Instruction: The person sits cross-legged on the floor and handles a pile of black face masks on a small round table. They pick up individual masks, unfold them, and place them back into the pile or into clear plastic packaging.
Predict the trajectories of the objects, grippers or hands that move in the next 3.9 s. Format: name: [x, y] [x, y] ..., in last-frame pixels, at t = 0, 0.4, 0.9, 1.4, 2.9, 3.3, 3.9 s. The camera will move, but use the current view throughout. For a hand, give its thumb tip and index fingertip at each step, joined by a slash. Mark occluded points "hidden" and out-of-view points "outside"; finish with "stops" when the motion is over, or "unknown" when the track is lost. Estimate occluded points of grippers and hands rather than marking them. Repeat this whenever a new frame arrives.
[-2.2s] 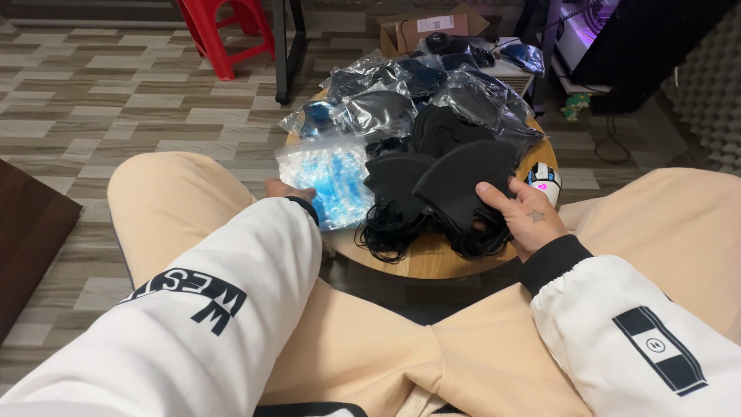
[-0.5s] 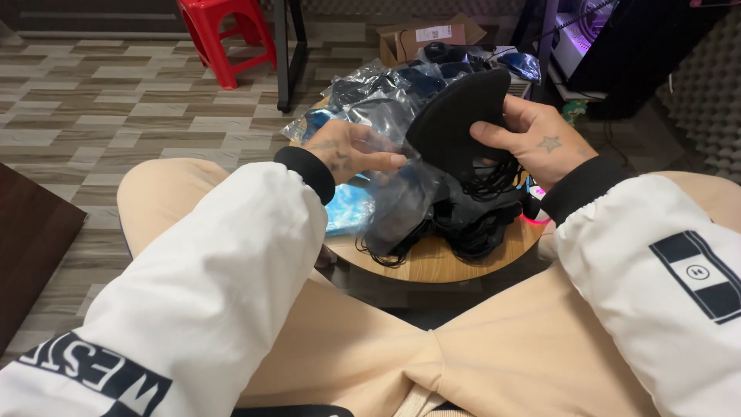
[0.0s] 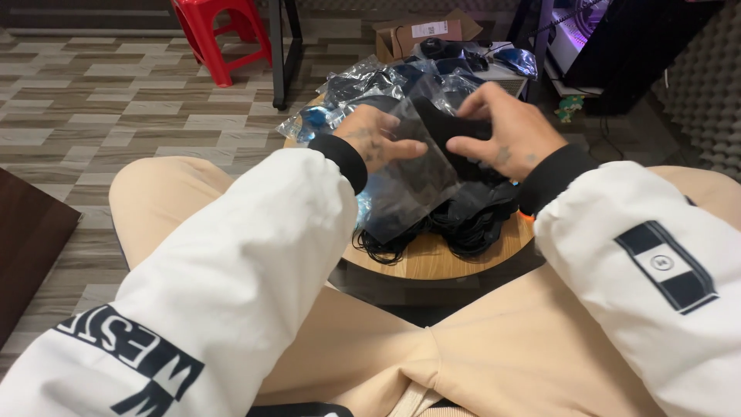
stack of black face masks: [442, 133] [418, 177] [430, 147] [411, 153] hidden hidden hidden
clear plastic bag: [408, 185] [410, 192] [418, 150] [411, 147] hidden hidden hidden
left hand: [405, 136]/[397, 134] [429, 160]/[418, 144] [389, 142]/[369, 120] [399, 142]/[387, 134] [432, 241]/[417, 234] [427, 257]/[415, 248] [419, 263]/[413, 254]
right hand: [449, 151]/[458, 118] [442, 157]/[436, 141] [460, 151]/[459, 140] [457, 146]/[461, 127] unknown

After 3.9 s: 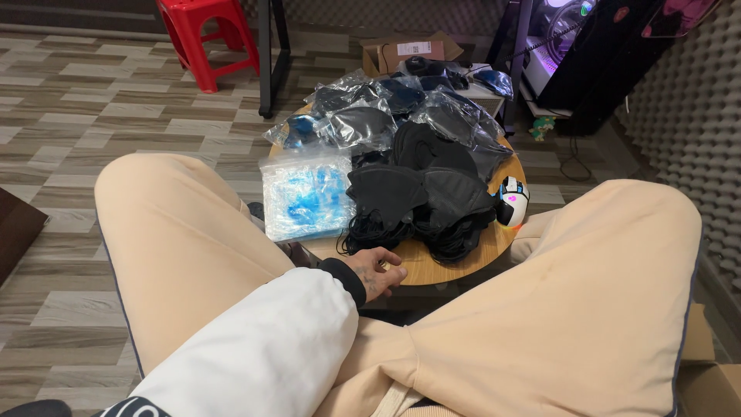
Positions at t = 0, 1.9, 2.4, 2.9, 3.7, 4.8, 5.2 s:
black face mask: [456, 193] [456, 193] [456, 193] [444, 193] [452, 191] [381, 237] [383, 238]
left hand: [403, 272]/[396, 263] [396, 274]/[390, 264] [379, 247]/[383, 245] [382, 247]/[389, 245] [382, 238]/[384, 233] [368, 226]/[363, 227] [369, 227]/[366, 230]

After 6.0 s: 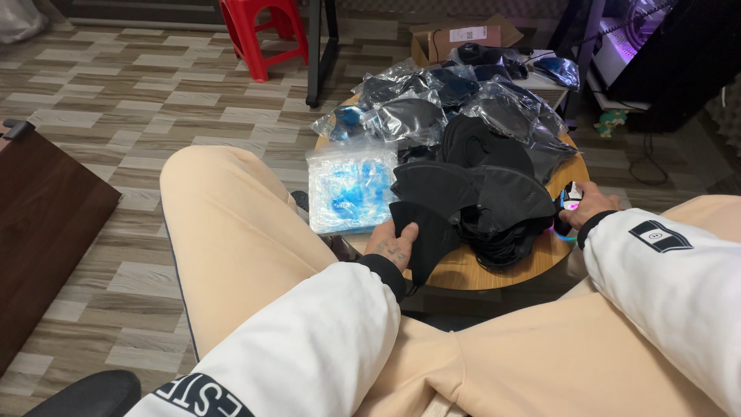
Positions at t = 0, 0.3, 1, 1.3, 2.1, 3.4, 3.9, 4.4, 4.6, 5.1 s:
black face mask: [426, 235] [420, 230] [421, 231] [421, 229] [447, 241] [498, 222] [489, 226] [491, 229] [490, 246] [478, 237]
black face mask: [509, 198] [509, 198] [503, 196] [505, 197] [450, 233] [494, 217] [485, 222] [489, 225] [488, 241] [478, 233]
left hand: [413, 222]/[403, 223] [413, 217]/[400, 220] [411, 217]/[400, 218] [414, 211]/[402, 213] [427, 182]/[408, 224] unknown
right hand: [561, 211]/[580, 185] [543, 181]/[553, 170] [523, 207]/[542, 181] [540, 193]/[544, 187] [467, 225]/[472, 220] [523, 193]/[519, 186] [516, 197]/[513, 190] [522, 208]/[519, 200] [517, 225]/[515, 220] [501, 225]/[501, 218]

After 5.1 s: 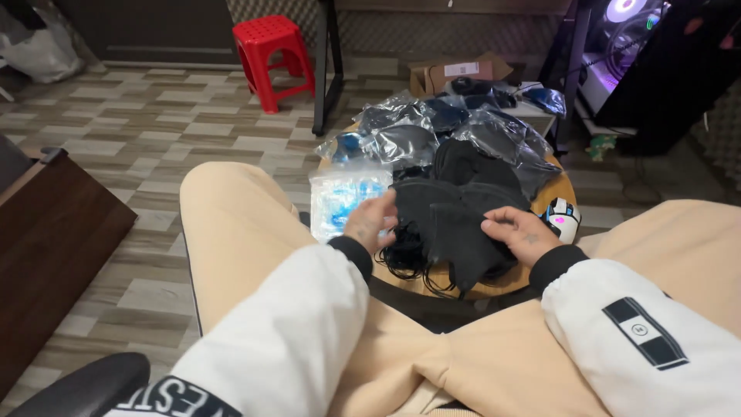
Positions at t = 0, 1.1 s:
left hand: [393, 194]/[383, 205] [426, 289]/[425, 303]

